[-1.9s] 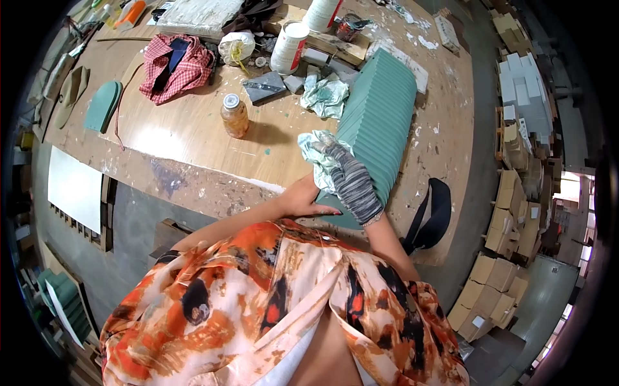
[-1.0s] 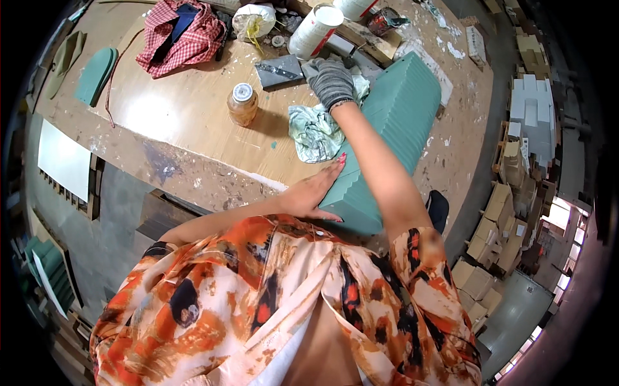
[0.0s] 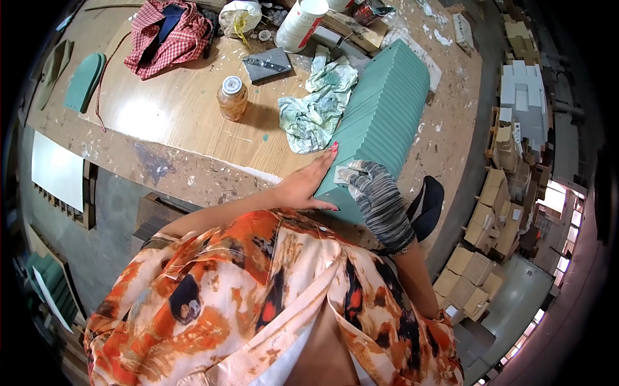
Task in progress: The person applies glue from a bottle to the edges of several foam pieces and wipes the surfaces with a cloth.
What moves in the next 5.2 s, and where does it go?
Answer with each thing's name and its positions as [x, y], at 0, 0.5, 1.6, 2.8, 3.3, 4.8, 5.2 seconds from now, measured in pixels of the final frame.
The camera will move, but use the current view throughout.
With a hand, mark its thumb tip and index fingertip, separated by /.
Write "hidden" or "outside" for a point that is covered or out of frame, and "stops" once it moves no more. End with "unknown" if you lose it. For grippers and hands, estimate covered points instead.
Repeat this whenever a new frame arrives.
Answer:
small piece of sandpaper: [343, 175] [364, 144] [417, 174] [409, 180] [405, 161] [392, 178] [393, 173]
right hand: [353, 187]/[345, 177] [377, 158]/[369, 143] [417, 183]/[415, 172] [406, 177]/[404, 169] [406, 162]/[408, 155] [397, 186]/[395, 176] [398, 181]/[398, 171]

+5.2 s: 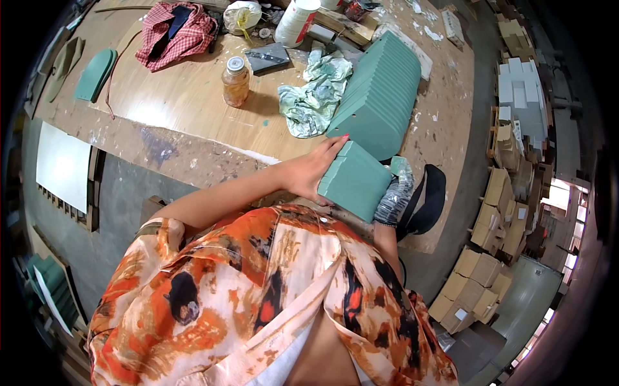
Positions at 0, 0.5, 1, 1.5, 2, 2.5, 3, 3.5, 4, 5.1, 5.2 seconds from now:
small piece of sandpaper: [398, 165] [400, 166] [396, 143] [359, 133] [353, 143] [353, 147] [362, 134] [354, 136] [347, 150] [332, 167] [336, 162]
right hand: [403, 174]/[402, 164] [405, 172]/[406, 160] [397, 157]/[398, 141] [370, 145]/[363, 131] [363, 156]/[355, 143] [363, 160]/[355, 147] [371, 149]/[363, 136] [365, 150]/[354, 137] [361, 162]/[349, 152] [349, 175]/[335, 167] [350, 173]/[338, 162]

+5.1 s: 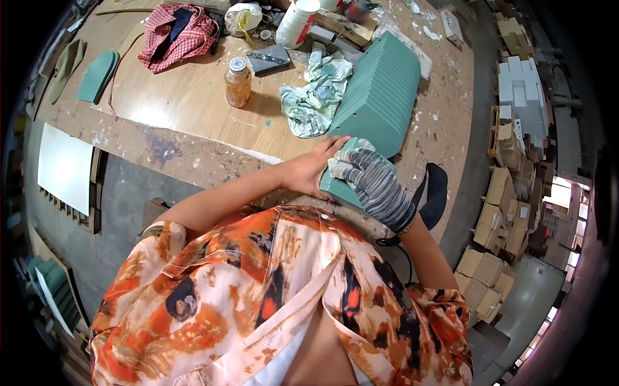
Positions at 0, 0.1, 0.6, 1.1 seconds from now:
small piece of sandpaper: [336, 166] [339, 161] [325, 176] [330, 169]
right hand: [352, 174]/[338, 165] [353, 172]/[341, 161] [336, 189]/[325, 176] [340, 187]/[327, 174]

